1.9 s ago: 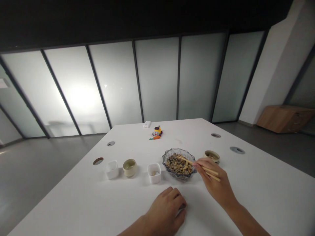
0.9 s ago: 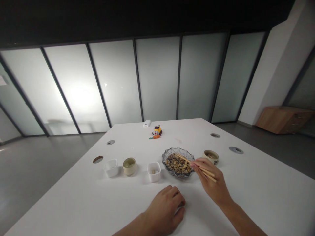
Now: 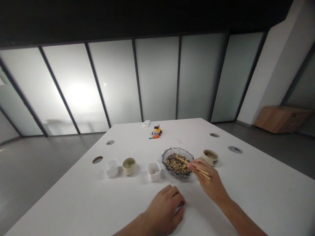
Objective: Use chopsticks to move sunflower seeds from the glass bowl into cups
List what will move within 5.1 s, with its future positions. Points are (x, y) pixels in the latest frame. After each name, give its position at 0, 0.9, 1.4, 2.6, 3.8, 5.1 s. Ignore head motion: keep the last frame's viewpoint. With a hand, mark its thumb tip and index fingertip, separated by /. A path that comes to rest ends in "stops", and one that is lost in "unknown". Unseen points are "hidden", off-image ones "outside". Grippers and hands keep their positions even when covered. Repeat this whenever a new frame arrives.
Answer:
pair of wooden chopsticks: (193, 167) (200, 166) (197, 165) (189, 171) (191, 168) (197, 168)
right hand: (190, 165)/(187, 168) (198, 164)/(194, 165) (194, 162)/(192, 165) (188, 170)/(184, 172) (189, 166)/(186, 169) (198, 162)/(193, 165)

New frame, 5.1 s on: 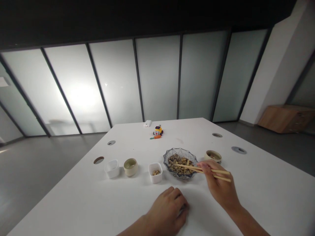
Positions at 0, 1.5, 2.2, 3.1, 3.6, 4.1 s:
pair of wooden chopsticks: (202, 170) (194, 173) (209, 169) (204, 167) (204, 169) (200, 170)
right hand: (202, 164)/(197, 167) (196, 166)/(191, 171) (214, 157)/(208, 167) (204, 161)/(201, 165) (204, 163)/(200, 169) (198, 164)/(196, 170)

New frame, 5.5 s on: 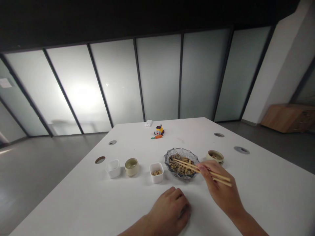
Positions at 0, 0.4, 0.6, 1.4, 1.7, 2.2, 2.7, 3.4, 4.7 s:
right hand: (201, 166)/(197, 168) (197, 166)/(194, 169) (195, 167)/(193, 169) (198, 165)/(195, 168) (194, 167)/(192, 170) (193, 170)/(191, 174) (197, 168)/(193, 172) (194, 170)/(189, 172) (198, 176)/(192, 175)

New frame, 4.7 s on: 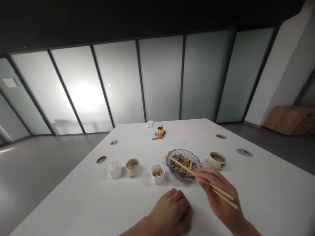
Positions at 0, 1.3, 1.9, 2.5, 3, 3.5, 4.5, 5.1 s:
pair of wooden chopsticks: (199, 178) (205, 171) (201, 177) (202, 174) (200, 174) (201, 176) (196, 176) (194, 183)
right hand: (200, 178)/(193, 177) (203, 170)/(198, 170) (203, 177)/(196, 178) (201, 170)/(197, 175) (197, 170)/(194, 174) (203, 174)/(195, 173) (195, 172)/(191, 177) (195, 181)/(188, 183)

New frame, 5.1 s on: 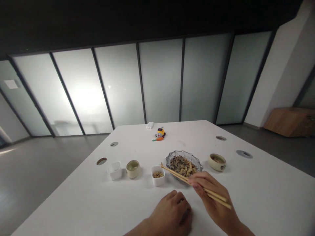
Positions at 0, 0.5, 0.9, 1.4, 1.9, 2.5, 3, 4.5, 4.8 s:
pair of wooden chopsticks: (194, 184) (209, 171) (210, 171) (207, 172) (202, 178) (210, 172) (209, 171) (208, 175) (204, 171)
right hand: (195, 183)/(188, 184) (210, 167)/(205, 170) (207, 166)/(206, 171) (205, 168)/(204, 173) (203, 175)/(196, 177) (210, 168)/(204, 170) (205, 167)/(204, 171) (206, 171)/(199, 170) (200, 170)/(197, 170)

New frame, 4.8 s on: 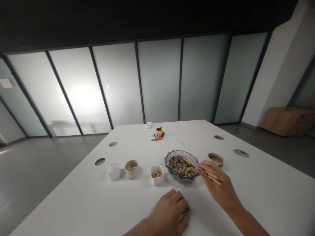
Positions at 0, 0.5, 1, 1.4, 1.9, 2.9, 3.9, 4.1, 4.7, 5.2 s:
pair of wooden chopsticks: (202, 170) (200, 171) (202, 170) (194, 179) (207, 171) (198, 176) (206, 172) (207, 172) (204, 172) (190, 188)
right hand: (199, 169)/(195, 169) (197, 170)/(193, 171) (199, 169)/(196, 171) (194, 177)/(189, 181) (207, 167)/(204, 172) (199, 173)/(194, 176) (203, 166)/(201, 169) (204, 165)/(201, 169) (202, 170)/(198, 170) (192, 190)/(184, 188)

